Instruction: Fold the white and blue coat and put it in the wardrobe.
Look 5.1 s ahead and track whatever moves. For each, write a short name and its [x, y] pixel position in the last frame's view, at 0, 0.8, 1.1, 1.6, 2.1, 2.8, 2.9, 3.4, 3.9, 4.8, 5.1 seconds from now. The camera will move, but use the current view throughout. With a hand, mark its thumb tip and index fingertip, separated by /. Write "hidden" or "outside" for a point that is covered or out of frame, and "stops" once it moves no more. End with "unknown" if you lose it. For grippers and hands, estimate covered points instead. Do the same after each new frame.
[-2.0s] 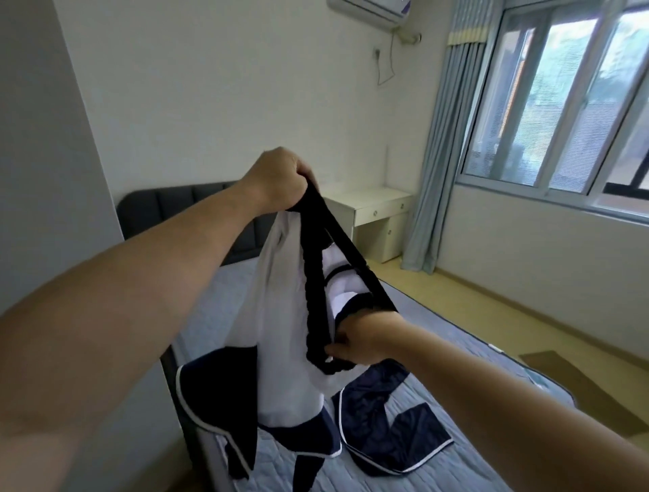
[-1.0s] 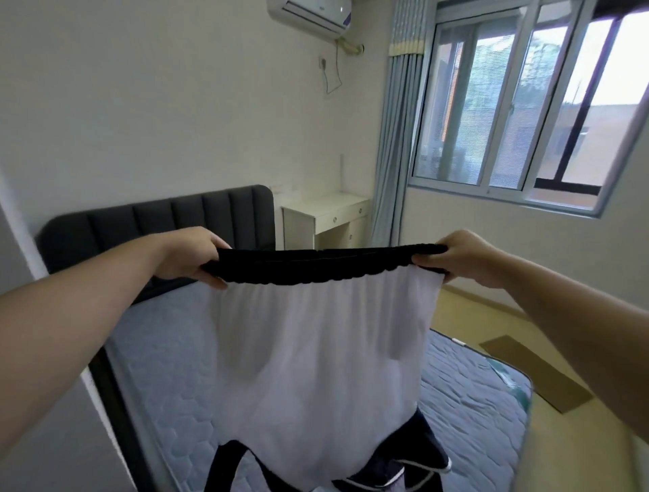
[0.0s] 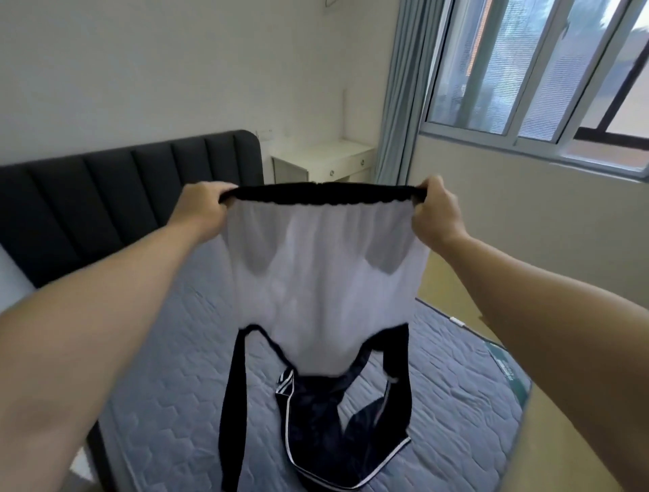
white and navy zip-up jacket: [324, 289] [308, 441] outside outside outside outside outside outside outside outside outside
left hand: [231, 196]/[237, 189] outside outside outside outside outside/[361, 480] outside/[360, 480] outside outside outside outside
right hand: [418, 196]/[421, 197] outside outside outside [402, 470]/[401, 479] [410, 448]/[387, 452] [420, 435]/[395, 433] outside outside outside outside

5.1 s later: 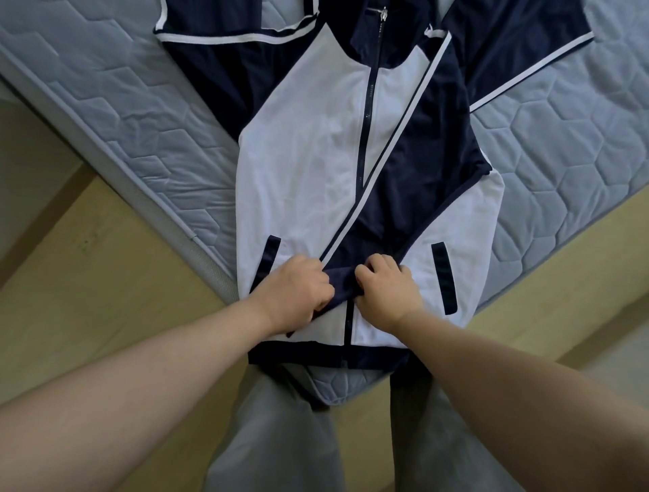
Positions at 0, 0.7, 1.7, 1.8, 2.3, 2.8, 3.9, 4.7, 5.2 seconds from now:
white and navy zip-up jacket: [360, 193] [361, 192] [354, 177] [353, 170] [345, 175] [358, 204] [359, 203] [356, 206] [363, 201]
left hand: [305, 292]/[314, 303] [307, 314]/[283, 296] [199, 73]/[224, 72] [194, 105]/[202, 89] [106, 33]/[104, 16] [312, 246]/[328, 227] [317, 186]/[315, 182] [322, 238]/[317, 231] [305, 54]/[276, 51]
right hand: [362, 290]/[364, 284] [356, 228]/[369, 193] [268, 167]/[270, 121] [267, 169]/[271, 120] [258, 167]/[268, 122] [428, 97]/[378, 124] [428, 255]/[429, 284] [444, 301]/[446, 302] [440, 62]/[456, 58]

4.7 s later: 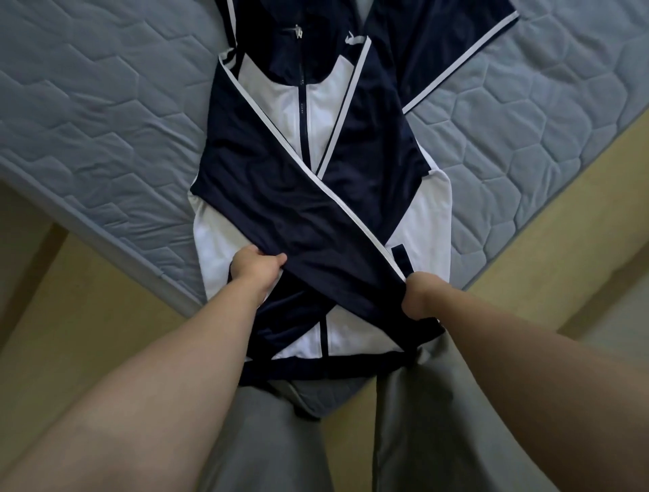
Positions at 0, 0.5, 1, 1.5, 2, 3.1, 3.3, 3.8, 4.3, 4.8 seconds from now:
white and navy zip-up jacket: [316, 218] [318, 212] [315, 201] [290, 156] [316, 231] [308, 217] [306, 219] [325, 281] [328, 286] [314, 223]
left hand: [284, 256]/[278, 251] [231, 85]/[204, 86] [216, 58]/[214, 65] [189, 62]/[185, 67] [245, 307]/[253, 296] [182, 187]/[169, 190] [176, 175]/[168, 178] [201, 345]/[211, 337] [236, 282]/[241, 255] [212, 262]/[215, 245]
right hand: [411, 302]/[413, 303] [363, 71]/[381, 63] [379, 33]/[381, 25] [371, 31]/[381, 26] [377, 291]/[373, 279] [410, 124]/[409, 131] [414, 122]/[408, 125] [437, 298]/[431, 287] [408, 248]/[397, 212] [425, 196]/[409, 175]

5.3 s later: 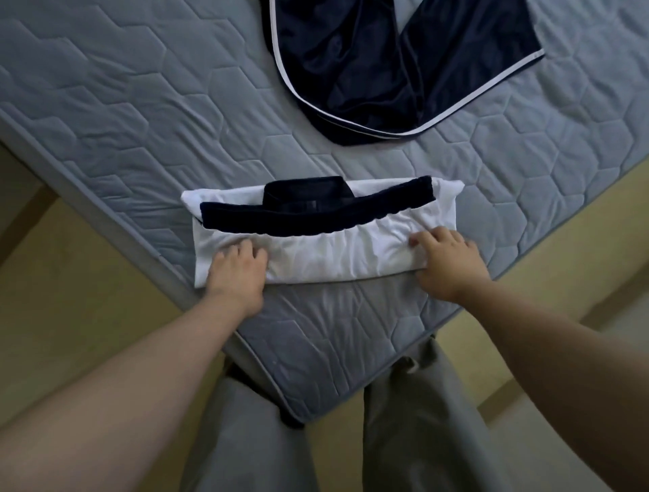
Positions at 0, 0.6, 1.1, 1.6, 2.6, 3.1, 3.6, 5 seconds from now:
white and navy zip-up jacket: [324, 235] [339, 228] [330, 230] [314, 243] hidden hidden hidden hidden
left hand: [255, 285]/[258, 257] [333, 229]/[326, 231] [273, 231]/[279, 234] [296, 228]/[275, 233] unknown
right hand: [420, 272]/[413, 243] [425, 217]/[434, 219] [295, 247]/[303, 235] [283, 284]/[279, 277] unknown

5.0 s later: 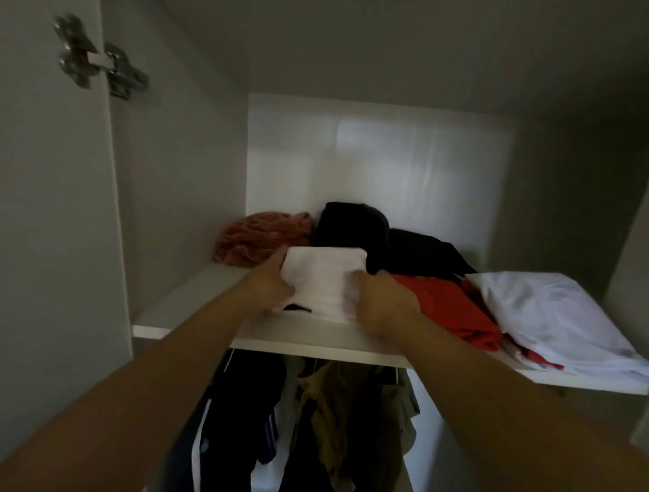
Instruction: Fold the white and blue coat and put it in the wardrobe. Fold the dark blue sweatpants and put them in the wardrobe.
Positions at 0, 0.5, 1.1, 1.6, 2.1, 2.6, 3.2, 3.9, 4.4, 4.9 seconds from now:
white and navy zip-up jacket: [324, 281] [344, 280] [360, 285] hidden hidden hidden hidden hidden hidden hidden
left hand: [294, 289]/[285, 249] [320, 291]/[327, 269] [455, 316]/[459, 315] unknown
right hand: [359, 297]/[355, 269] [382, 300]/[381, 299] [498, 296]/[486, 318] unknown

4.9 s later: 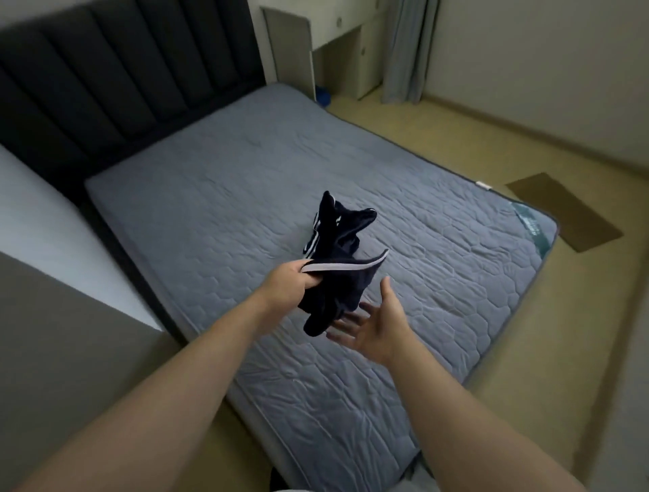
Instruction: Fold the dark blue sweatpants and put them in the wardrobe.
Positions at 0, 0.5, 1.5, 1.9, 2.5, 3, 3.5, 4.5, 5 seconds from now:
dark blue sweatpants with white stripes: [335, 269] [288, 317] [300, 232] [294, 228] [278, 290] [257, 256] [311, 227] [312, 195] [342, 191]
left hand: [316, 282]/[330, 275] [226, 308]/[232, 323] [137, 207]/[179, 265] [182, 239]/[162, 152] [210, 172]/[186, 159] [155, 126]/[102, 37] [79, 33]/outside unknown
right hand: [380, 274]/[342, 298] [274, 304]/[268, 292] [232, 178]/[225, 195] [224, 148]/[203, 166] [169, 211]/[172, 68] [202, 178]/[205, 147] outside outside unknown

